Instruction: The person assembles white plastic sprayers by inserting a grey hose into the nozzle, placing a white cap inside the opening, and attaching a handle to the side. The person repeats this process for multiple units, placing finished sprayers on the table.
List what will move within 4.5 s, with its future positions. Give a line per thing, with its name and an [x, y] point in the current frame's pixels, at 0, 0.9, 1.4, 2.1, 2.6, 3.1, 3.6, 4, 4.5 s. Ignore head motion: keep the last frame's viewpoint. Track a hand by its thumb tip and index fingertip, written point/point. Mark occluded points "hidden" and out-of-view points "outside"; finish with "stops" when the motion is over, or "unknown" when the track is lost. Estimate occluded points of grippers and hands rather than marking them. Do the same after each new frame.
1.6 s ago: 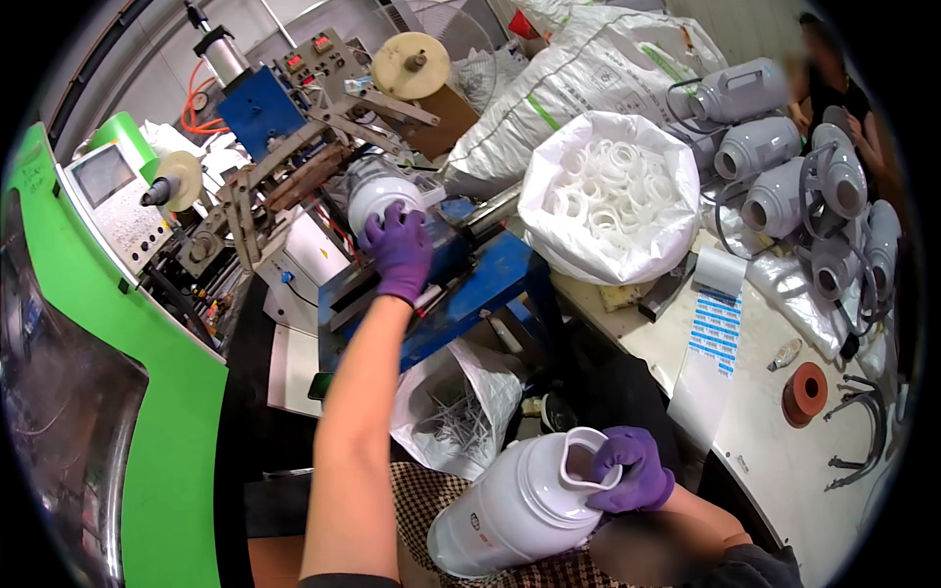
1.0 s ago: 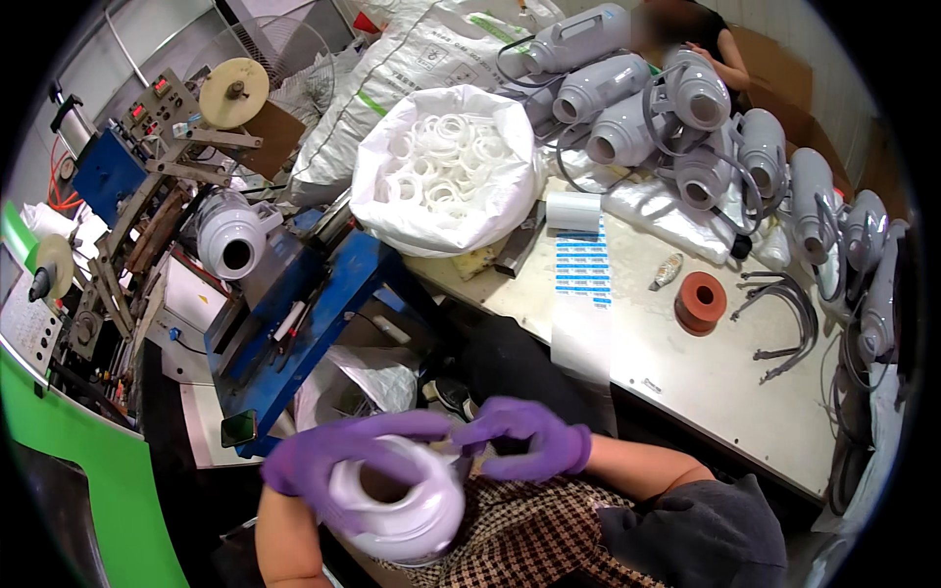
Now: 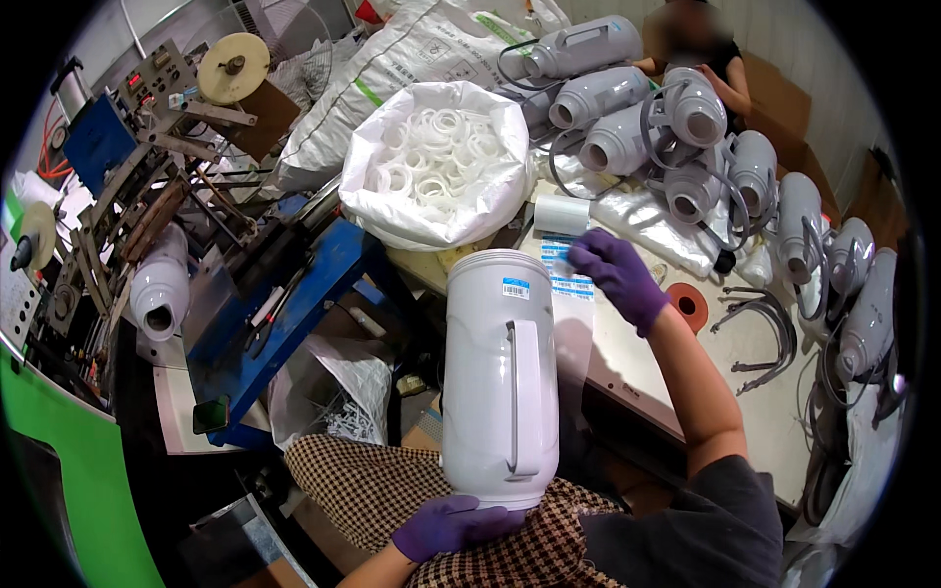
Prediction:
white plastic jug body: [501, 379] [497, 400] [394, 454] [420, 439] [425, 437] [448, 450] [409, 439] [382, 461] [379, 464]
curved grey plastic handle: hidden hidden [753, 303] [458, 257] [234, 330] [383, 463] [272, 289] [248, 327] [253, 335]
blue and white barcode sticker: [559, 251] [572, 339] stops
left hand: [475, 512]/[519, 518] [194, 422]/[192, 386] [324, 351]/[338, 353] [280, 351]/[335, 334] [248, 432]/[267, 429] [335, 476]/[314, 471] [223, 426]/[262, 426] [274, 390]/[295, 362] [276, 384]/[306, 360]
right hand: [572, 257]/[574, 261] [607, 320]/[625, 289] [740, 313]/[749, 312] [536, 252]/[498, 238] [356, 337]/[340, 336] [319, 380]/[295, 348] [334, 298]/[299, 326] [321, 363]/[293, 328] [325, 365]/[305, 350]

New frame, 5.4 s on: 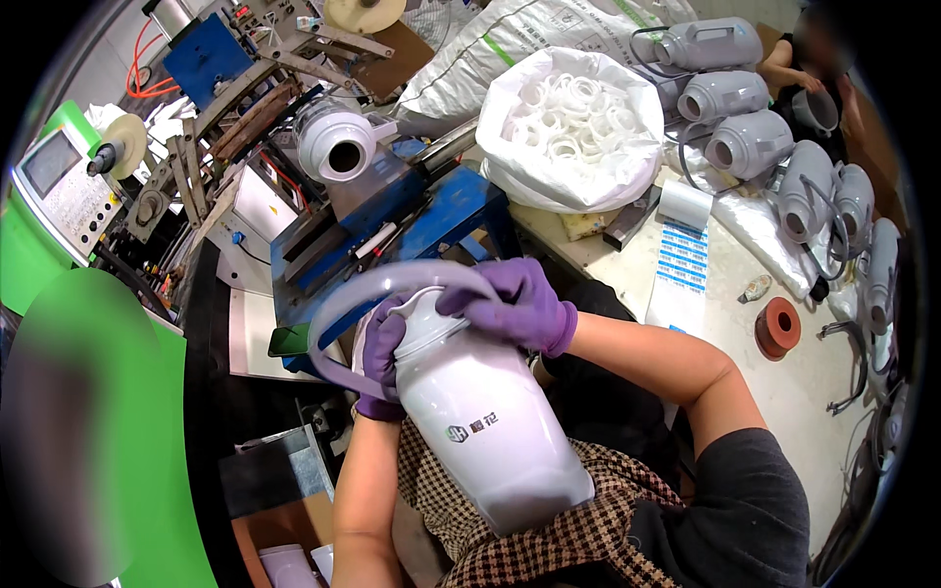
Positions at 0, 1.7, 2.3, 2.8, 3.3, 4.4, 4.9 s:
white plastic jug body: [485, 415] hidden hidden [887, 212] stops
white plastic jug body: [324, 564] [324, 564] [345, 569] [382, 454] [421, 465] [434, 389] [401, 372]
left hand: [398, 320]/[430, 293] [372, 506]/[368, 497] outside [321, 534]/[302, 512] [361, 474]/[321, 427] [513, 427]/[491, 403] [480, 405]/[437, 383]
right hand: [471, 323]/[451, 317] [761, 250]/[753, 222] [664, 279]/[650, 267] [509, 416]/[499, 369] [521, 346]/[515, 333] [520, 452]/[497, 429] [469, 446]/[448, 421]

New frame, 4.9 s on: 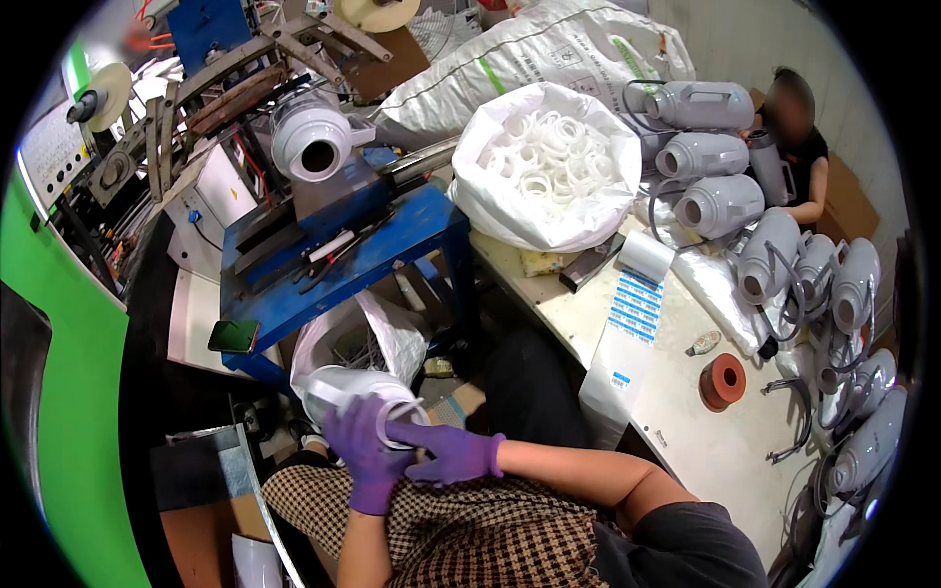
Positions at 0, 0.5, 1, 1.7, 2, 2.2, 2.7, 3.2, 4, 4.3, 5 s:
white plastic jug body: [360, 403] [318, 379] [351, 436] [378, 443] [390, 437] [381, 444] [404, 441] [430, 438] [545, 386] [549, 383] [488, 397]
white plastic ring cap: hidden hidden [605, 159] [522, 386] [410, 442] [423, 447] [434, 451] [430, 454] hidden hidden hidden
blue and white barcode sticker: [620, 379] [620, 379] [620, 379] [620, 379] [620, 379] [620, 379] [620, 379] [620, 379] [621, 373] [591, 302] [579, 327]
left hand: [422, 428]/[381, 403] [339, 396]/[294, 363] [369, 443]/[342, 419] [420, 455]/[394, 413] [429, 463]/[410, 411] [435, 466]/[419, 417] [453, 469]/[434, 425] [454, 475]/[431, 432] [496, 499]/[531, 517] [505, 506]/[540, 521] [450, 511]/[411, 464]
right hand: [408, 469]/[388, 441] [607, 175]/[616, 158] [603, 161]/[600, 152] [522, 406]/[521, 396] [431, 463]/[419, 452] [442, 462]/[430, 453] [448, 471]/[440, 460] [441, 475]/[428, 466] [628, 375]/[633, 371] [597, 295]/[604, 309] [577, 293]/[575, 306]

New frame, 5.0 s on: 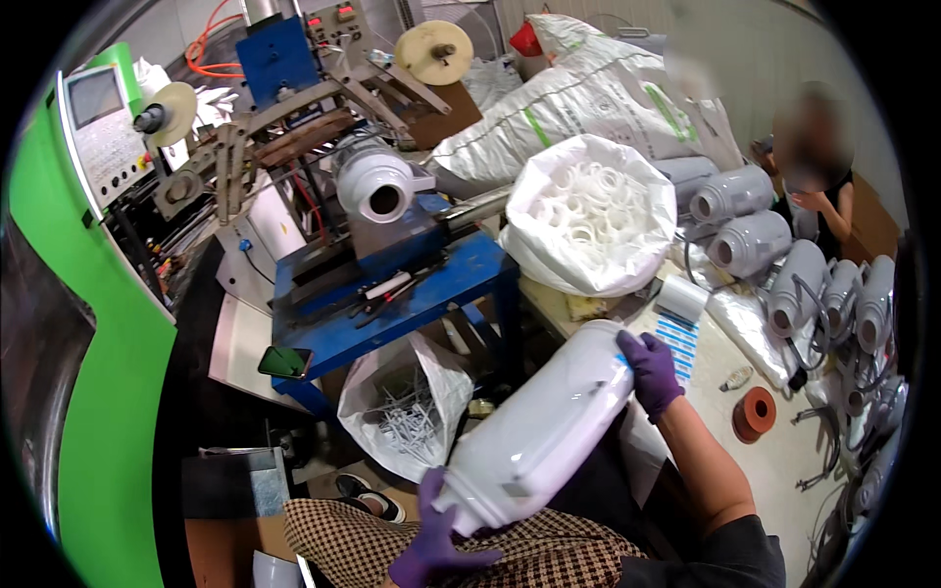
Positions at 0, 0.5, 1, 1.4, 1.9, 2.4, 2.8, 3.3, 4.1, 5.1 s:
white plastic jug body: [375, 182] [385, 172] [562, 429] [554, 471] [564, 480] [449, 449] [461, 464] [464, 462] [444, 470] [416, 475]
white plastic jug body: [537, 426] [308, 407] [377, 220] [375, 171] [376, 181] stops
curved grey plastic handle: hidden hidden hidden hidden hidden [826, 422] [828, 412] [469, 245] [388, 301] [364, 310]
blue and white barcode sticker: [620, 363] [281, 330] hidden hidden hidden hidden hidden hidden hidden hidden
left hand: [490, 536]/[457, 489] [334, 523]/[287, 501] [391, 307]/[377, 279] [384, 221]/[389, 209] [519, 483]/[549, 435] [385, 357]/[420, 360] [395, 370]/[412, 370] [395, 381]/[396, 361] [383, 394]/[398, 359] [322, 388]/[364, 372]
right hand: [618, 333]/[616, 346] [399, 240]/[402, 214] [683, 408]/[654, 384] [599, 476]/[602, 450] [588, 480]/[584, 428] [810, 397]/[819, 409] [811, 427]/[814, 421] [547, 299]/[513, 317] [471, 322]/[436, 331] [455, 332]/[411, 351]

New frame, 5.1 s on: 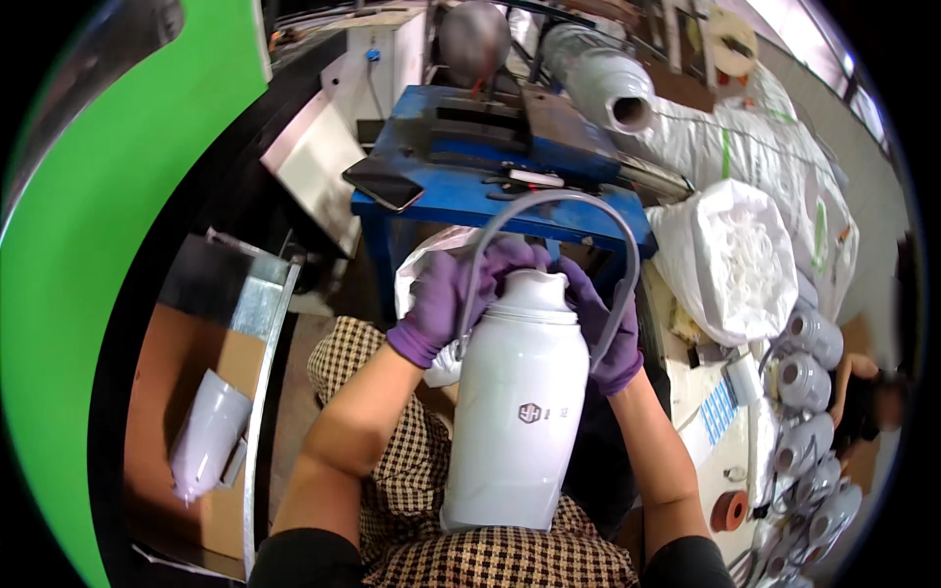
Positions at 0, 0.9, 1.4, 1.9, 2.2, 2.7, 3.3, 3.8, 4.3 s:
white plastic jug body: [518, 404] [595, 407] [614, 426] [844, 332] [848, 436] hidden hidden hidden hidden
white plastic jug body: [209, 434] [209, 434] [209, 434] [209, 434] [209, 434] [209, 434] [206, 419] [415, 336] [493, 313]
curved grey plastic handle: [559, 194] [467, 413] [584, 213] [807, 482] hidden hidden hidden hidden hidden
left hand: [466, 246]/[522, 257] [500, 258]/[543, 275] [507, 259]/[545, 277] [470, 299]/[472, 292] [456, 315]/[460, 315] [202, 401]/[203, 396] [163, 466]/[180, 454] [383, 368]/[369, 312] [514, 393]/[548, 352]
right hand: [624, 279]/[556, 263] [583, 381]/[572, 364] [597, 279]/[562, 268] [823, 424]/[821, 398] [828, 427]/[822, 410] [648, 422]/[641, 407] [540, 417]/[530, 413] [527, 438]/[534, 413] [503, 396]/[501, 371]

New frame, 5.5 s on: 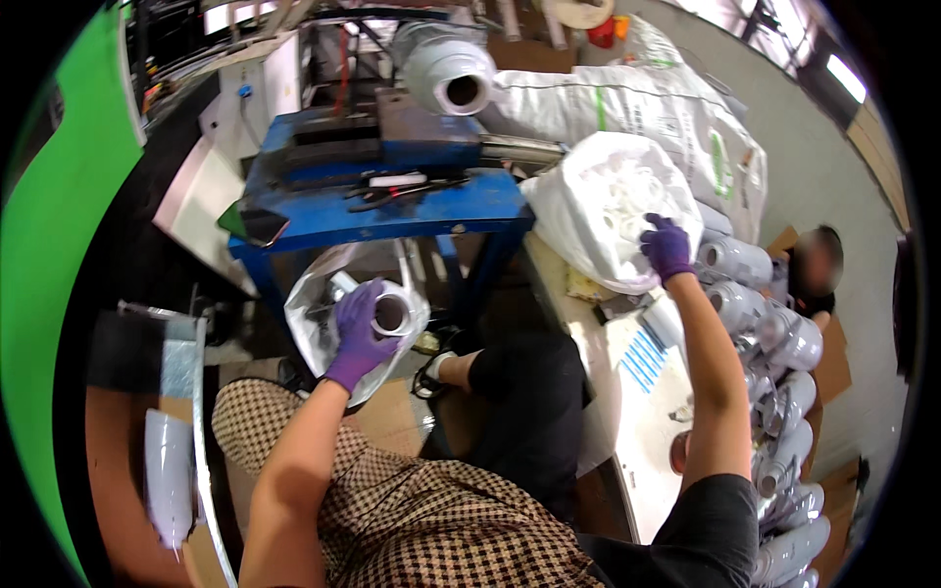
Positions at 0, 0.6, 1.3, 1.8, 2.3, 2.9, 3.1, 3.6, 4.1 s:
white plastic jug body: [379, 306] [392, 345] [383, 327] [380, 342] [373, 333] [425, 318] [534, 367] [551, 382] [556, 383]
white plastic ring cap: [644, 228] [415, 364] [421, 379] [422, 387] hidden hidden hidden hidden hidden
blue and white barcode sticker: hidden hidden hidden hidden hidden hidden [624, 359] [641, 326] [611, 329]
left hand: [403, 336]/[385, 281] [419, 373]/[411, 327] [434, 375]/[443, 343] [433, 380]/[442, 349] [431, 389]/[436, 358] [422, 442]/[422, 428] [470, 479]/[500, 502] [495, 494]/[519, 512] [500, 503]/[523, 514]
right hand: [653, 250]/[646, 242] [430, 395]/[421, 376] [425, 383]/[422, 375] [430, 392]/[424, 380] [424, 398]/[419, 388] [618, 368]/[628, 355] [618, 366]/[625, 360] [648, 332]/[642, 336] [617, 331]/[639, 312]

